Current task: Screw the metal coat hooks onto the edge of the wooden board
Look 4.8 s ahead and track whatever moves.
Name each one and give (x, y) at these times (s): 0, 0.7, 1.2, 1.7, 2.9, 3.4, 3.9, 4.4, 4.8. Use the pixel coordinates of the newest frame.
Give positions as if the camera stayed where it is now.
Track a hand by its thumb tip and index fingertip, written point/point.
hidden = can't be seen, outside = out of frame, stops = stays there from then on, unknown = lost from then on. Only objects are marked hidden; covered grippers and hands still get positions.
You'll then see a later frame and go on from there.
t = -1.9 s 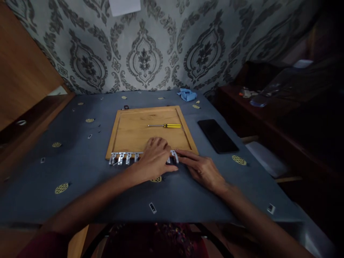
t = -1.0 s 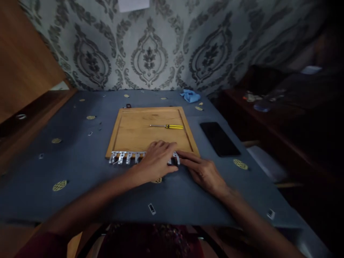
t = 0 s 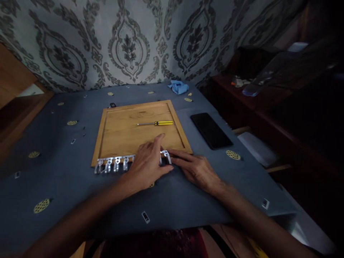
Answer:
left hand: (168, 166)/(165, 136) (168, 165)/(164, 135) (168, 164)/(164, 136) (168, 164)/(165, 137) (168, 164)/(165, 138) (168, 165)/(166, 139) (167, 164)/(167, 140) (168, 165)/(167, 142) (168, 165)/(167, 143)
right hand: (179, 161)/(165, 160) (180, 162)/(167, 161) (180, 162)/(166, 161) (180, 162)/(168, 161) (180, 160)/(170, 159) (183, 160)/(173, 158) (184, 158)/(177, 163) stops

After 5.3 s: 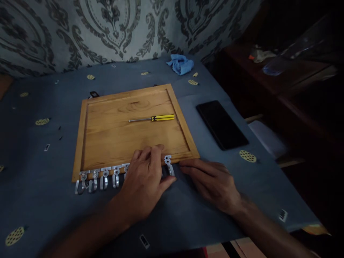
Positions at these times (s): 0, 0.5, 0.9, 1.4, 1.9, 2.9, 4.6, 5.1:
metal coat hook rail: (125, 171) (125, 173) (125, 172) (125, 172) (125, 172) (126, 172) (131, 166) (132, 165)
left hand: (168, 174)/(169, 152) (167, 173)/(169, 153) (166, 172)/(169, 155) (168, 174)/(168, 152) (168, 180)/(168, 148) (168, 173)/(167, 148) (175, 174)/(166, 150) (173, 174)/(170, 151)
right hand: (189, 170)/(179, 173) (186, 170)/(174, 167) (183, 171)/(169, 166) (183, 171)/(169, 170) (184, 172)/(168, 170) (183, 171)/(169, 171) (147, 143)/(138, 142) (63, 149)/(61, 141)

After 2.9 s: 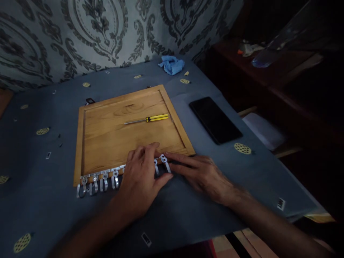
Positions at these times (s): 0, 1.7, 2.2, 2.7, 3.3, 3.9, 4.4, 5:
metal coat hook rail: (124, 173) (129, 167) (131, 166) (133, 162) (123, 172) stops
small dark screw: (60, 145) (60, 145) (60, 146) (60, 147) (166, 151) (159, 157) hidden hidden
left hand: (165, 171)/(162, 147) (172, 171)/(162, 148) (169, 171)/(166, 149) (170, 165)/(176, 146) (166, 171)/(158, 154) stops
right hand: (178, 167)/(166, 169) (138, 143)/(131, 143) (64, 156)/(62, 148) (60, 157)/(58, 149) (165, 151)/(166, 147) (162, 156)/(158, 157) (162, 159)/(158, 161) (163, 162)/(157, 158)

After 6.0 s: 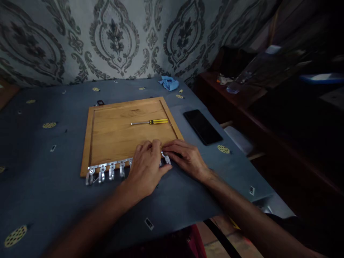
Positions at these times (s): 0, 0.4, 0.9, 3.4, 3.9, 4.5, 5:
small dark screw: (66, 131) (66, 131) (66, 131) hidden hidden (62, 95) (173, 148)
right hand: (165, 153)/(161, 153) (182, 140)/(178, 143) (174, 147)/(172, 147) (78, 142)/(74, 137) (81, 138)/(78, 133) (63, 100)/(68, 99) (173, 147)/(173, 145)

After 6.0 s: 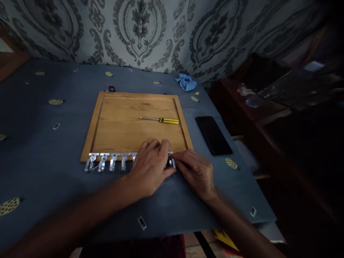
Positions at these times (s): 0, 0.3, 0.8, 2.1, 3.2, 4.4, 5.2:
yellow and black screwdriver: (161, 120) (161, 120) (161, 120) (161, 120) (161, 120) (200, 140) (192, 143)
right hand: (173, 158)/(167, 159) (173, 159)/(167, 157) (175, 159)/(173, 159) (174, 158)/(170, 153) (177, 160)/(172, 154) (218, 131)/(209, 136) (193, 140)/(196, 137)

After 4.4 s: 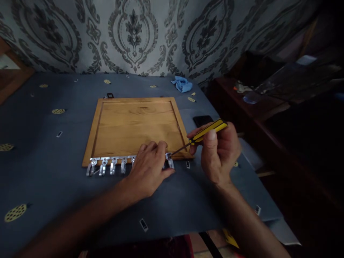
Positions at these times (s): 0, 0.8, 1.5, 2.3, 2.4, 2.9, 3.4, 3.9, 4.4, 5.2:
yellow and black screwdriver: (196, 140) (189, 143) (189, 142) (192, 142) (192, 143) (191, 146) (191, 147) (193, 145) (188, 145) (185, 139)
right hand: (208, 130)/(202, 135) (187, 140)/(190, 137) (185, 140)/(188, 135) (189, 138)/(191, 138) (189, 138)/(191, 138) (178, 147)/(189, 145) (179, 148)/(186, 148) (183, 141)/(188, 140) (179, 144)/(184, 143) (183, 137)/(183, 130)

